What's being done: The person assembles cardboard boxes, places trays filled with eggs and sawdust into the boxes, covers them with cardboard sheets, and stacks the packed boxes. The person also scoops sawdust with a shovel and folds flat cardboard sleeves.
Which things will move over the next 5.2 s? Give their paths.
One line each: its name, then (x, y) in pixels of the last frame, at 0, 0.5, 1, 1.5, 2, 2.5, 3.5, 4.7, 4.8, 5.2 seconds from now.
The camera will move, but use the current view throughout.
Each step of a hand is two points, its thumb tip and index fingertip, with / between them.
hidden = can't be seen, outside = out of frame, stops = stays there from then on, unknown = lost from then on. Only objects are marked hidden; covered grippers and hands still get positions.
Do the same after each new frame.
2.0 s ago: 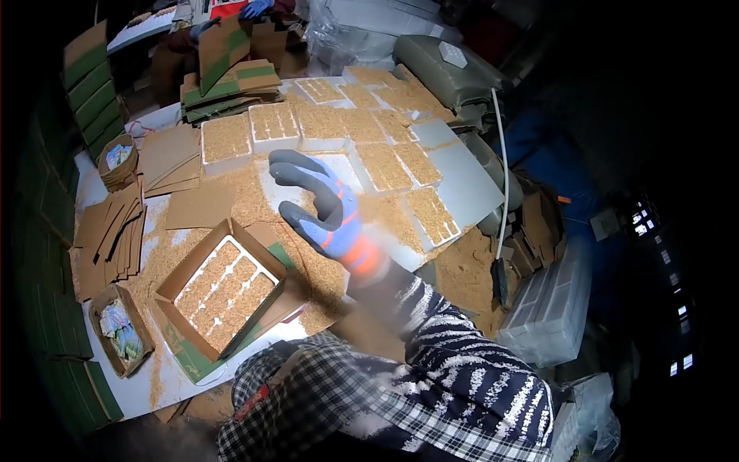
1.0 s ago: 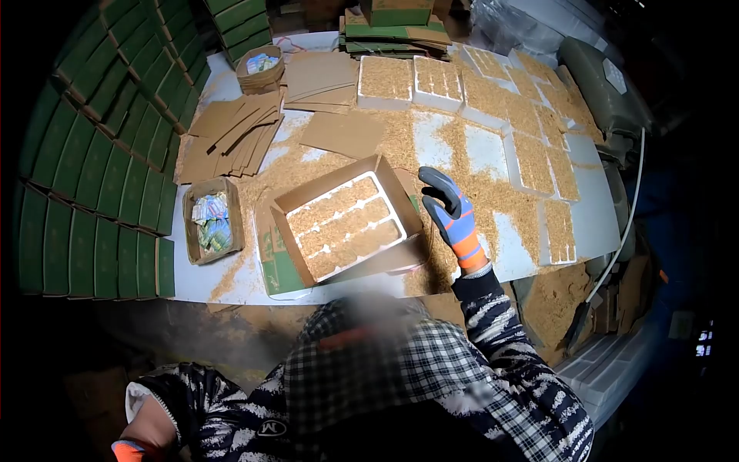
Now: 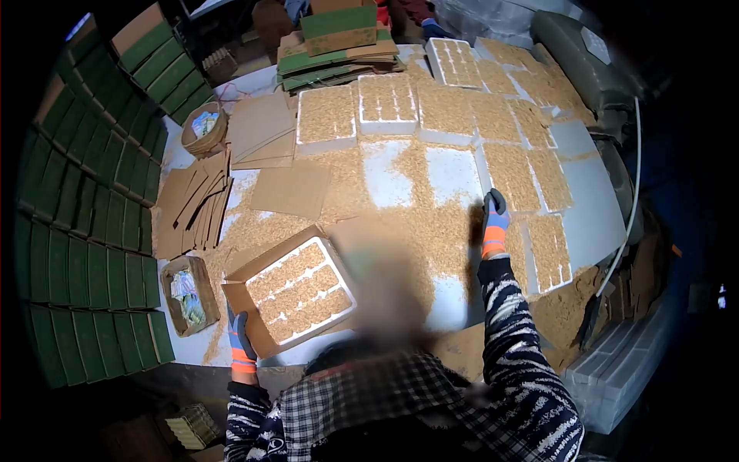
green cardboard box: (291, 291) (294, 293) (294, 291) (294, 291) (294, 291) (294, 291) (299, 287) (145, 288) (159, 291) (173, 295)
green cardboard box: (248, 310) (248, 310) (248, 310) (248, 310) (248, 310) (248, 310) (248, 310) (248, 310) (248, 310) (367, 285)
brown cardboard sheet: (290, 191) (282, 190) (285, 187) (253, 204) (257, 228) (256, 230) (289, 299) (149, 290) (162, 292) (164, 300)
left hand: (242, 317)/(241, 305) (243, 316)/(235, 300) (194, 285)/(188, 282) (183, 293)/(183, 291) (187, 306)/(186, 306) (184, 311)/(182, 307) (277, 301)/(260, 290) (279, 316)/(278, 304) (276, 319)/(273, 305) (277, 329)/(271, 307)
right hand: (483, 200)/(487, 191) (305, 220)/(299, 184) (329, 185)/(320, 175) (319, 228)/(305, 212) (337, 253)/(324, 238) (341, 264)/(324, 253) (324, 285)/(331, 245) (163, 290)/(170, 267) (173, 287)/(179, 270) (338, 290)/(350, 261)

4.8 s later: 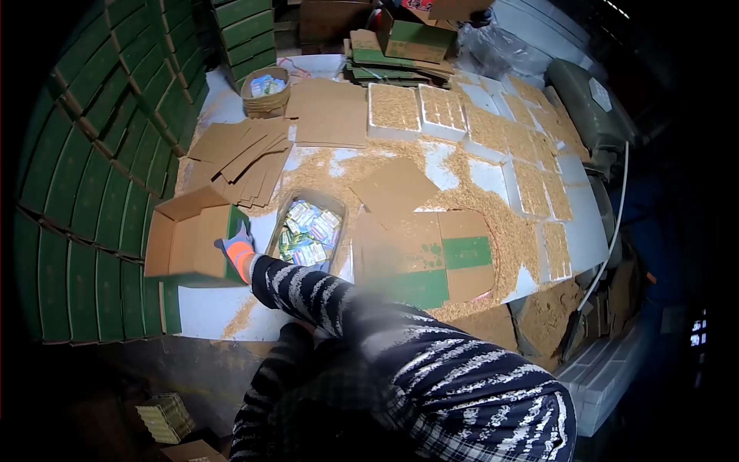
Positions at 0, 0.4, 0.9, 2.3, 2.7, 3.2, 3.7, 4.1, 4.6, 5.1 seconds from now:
green cardboard box: (425, 258) (422, 261) (432, 265) (463, 253) (457, 254) (448, 228) (456, 255) (442, 252) (431, 266) (439, 259)
white foam tray of eggs and sawdust: (555, 251) (555, 251) (555, 251) (555, 251) (555, 251) (555, 251) (555, 248) (560, 227) (445, 239) (446, 259)
left hand: (330, 287)/(329, 272) (350, 290)/(352, 264) (411, 258)/(397, 234) (480, 227)/(487, 217) (448, 231)/(454, 218) (462, 246)/(465, 224) (464, 254)/(470, 234) (425, 238)/(415, 218) (410, 251)/(395, 224) (413, 243)/(398, 217)
right hand: (216, 237)/(224, 220) (415, 254)/(431, 228) (473, 267)/(472, 241) (479, 285)/(479, 274) (492, 287)/(480, 259) (467, 277)/(461, 266) (555, 267)/(554, 277) (579, 264)/(583, 254) (492, 247)/(497, 212) (469, 224)/(459, 210)

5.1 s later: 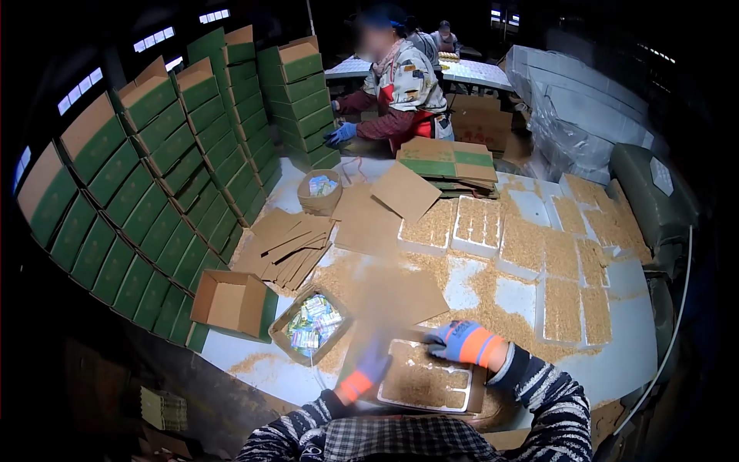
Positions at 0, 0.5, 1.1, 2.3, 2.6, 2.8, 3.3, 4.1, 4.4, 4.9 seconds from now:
green cardboard box: (425, 375) (429, 370) (429, 370) (421, 372) (424, 375) (407, 371) (244, 293) (227, 295) stops
green cardboard box: (356, 361) (356, 361) (356, 361) (356, 361) (356, 361) (356, 361) (356, 361) (416, 380) (423, 375) (416, 382)
brown cardboard sheet: (404, 297) (409, 292) (448, 261) (422, 376) (409, 376) (414, 371) (251, 294) hidden hidden hidden
left hand: (387, 355)/(380, 329) (307, 340)/(302, 333) (293, 328)/(290, 326) (377, 367)/(373, 348) (391, 375)/(389, 362) (352, 366)/(355, 350) (207, 322)/(201, 311) (378, 375)/(382, 351) (412, 380)/(423, 354) (389, 375)/(394, 356)
right hand: (438, 350)/(435, 335) (439, 315)/(421, 293) (494, 288)/(491, 275) (473, 377)/(480, 354) (449, 381)/(464, 356) (435, 367)/(448, 340) (250, 296)/(274, 276) (385, 422)/(393, 400) (436, 378)/(451, 359) (486, 356)/(491, 347)

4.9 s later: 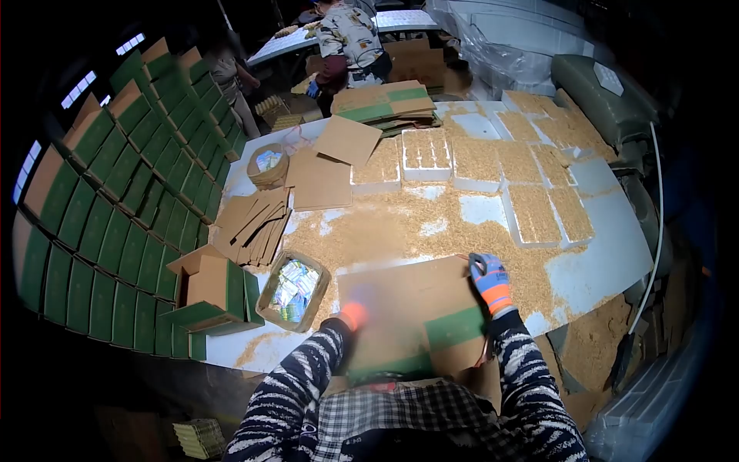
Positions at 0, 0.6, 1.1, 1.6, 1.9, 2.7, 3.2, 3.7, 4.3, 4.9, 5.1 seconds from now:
green cardboard box: (410, 318) (406, 308) (404, 312) (420, 307) (429, 300) (419, 290) (410, 298) (422, 327) (421, 309) stops
white foam tray of eggs and sawdust: (532, 214) (532, 214) (532, 214) (532, 214) (532, 214) (532, 214) (503, 216) (414, 292) (424, 307) stops
brown cardboard sheet: (321, 181) (321, 181) (321, 181) (321, 181) (321, 181) (321, 181) (321, 181) (321, 181) (321, 181) (316, 189) (308, 189)
left hand: (381, 318)/(380, 297) (360, 312)/(351, 273) (357, 280)/(358, 268) (398, 310)/(410, 294) (341, 282)/(338, 269) (384, 290)/(385, 276) (362, 281)/(352, 266) (363, 311)/(350, 288) (298, 300)/(287, 285) (281, 303)/(280, 298) (274, 301)/(271, 294)
right hand: (466, 270)/(469, 260) (445, 292)/(438, 267) (447, 328)/(437, 312) (421, 348)/(411, 320) (438, 311)/(435, 280) (535, 234)/(542, 245) (540, 226)/(541, 220) (430, 289)/(439, 253) (336, 223)/(327, 201) (337, 204)/(334, 199) (339, 189)/(333, 180)

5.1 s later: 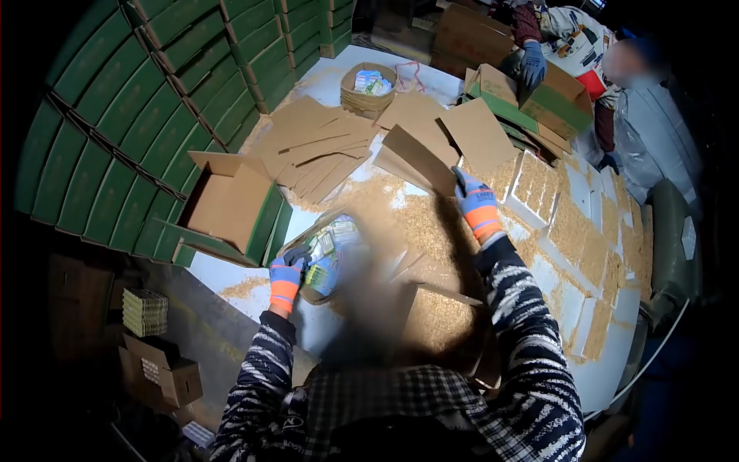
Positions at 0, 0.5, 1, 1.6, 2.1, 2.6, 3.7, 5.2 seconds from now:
green cardboard box: (441, 335) (441, 335) (445, 326) (429, 301) (201, 198) stops
green cardboard box: (409, 397) (409, 397) (409, 397) (409, 397) (409, 397) (445, 343) (500, 393) (483, 349)
brown cardboard sheet: (419, 159) (481, 317) (451, 350) (436, 328) (200, 207) (184, 192) stops
small printed label card: (298, 254) (436, 345) hidden hidden hidden hidden hidden hidden
left hand: (305, 260)/(306, 249) (413, 335)/(423, 322) (397, 320)/(397, 300) (320, 307)/(334, 283) (163, 233)/(174, 224) (337, 336)/(348, 324) (476, 288)/(482, 276) (443, 390)/(446, 379)
right hand: (457, 187)/(455, 171) (503, 359)/(502, 347) (506, 358)/(515, 339) (461, 334)/(473, 308) (220, 220)/(263, 191) (416, 342)/(439, 321) (473, 396)/(469, 385) (533, 356)/(525, 349)

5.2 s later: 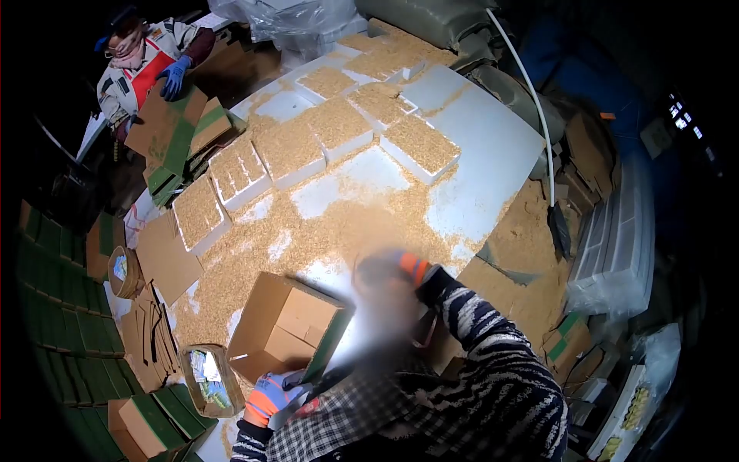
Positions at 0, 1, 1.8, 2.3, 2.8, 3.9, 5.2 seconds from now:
green cardboard box: (289, 330) (286, 334) (302, 329) (306, 326) (306, 326) (300, 326) (115, 400)
white foam tray of eggs and sawdust: (420, 146) (285, 267) (287, 341) (291, 334) (291, 334) hidden hidden
brown cardboard sheet: (170, 256) (170, 256) (170, 256) (172, 263) (158, 262) (299, 334) (124, 392)
left hand: (303, 387)/(304, 374) (247, 349)/(230, 342) (250, 363)/(229, 349) (209, 375)/(207, 373) (195, 391)/(195, 390) (282, 363)/(278, 351) outside
right hand: (374, 252)/(363, 256) (325, 262)/(322, 240) (204, 337)/(197, 322) (191, 284)/(173, 268) (169, 268)/(154, 262) (329, 357)/(321, 353) (122, 435)/(110, 396)

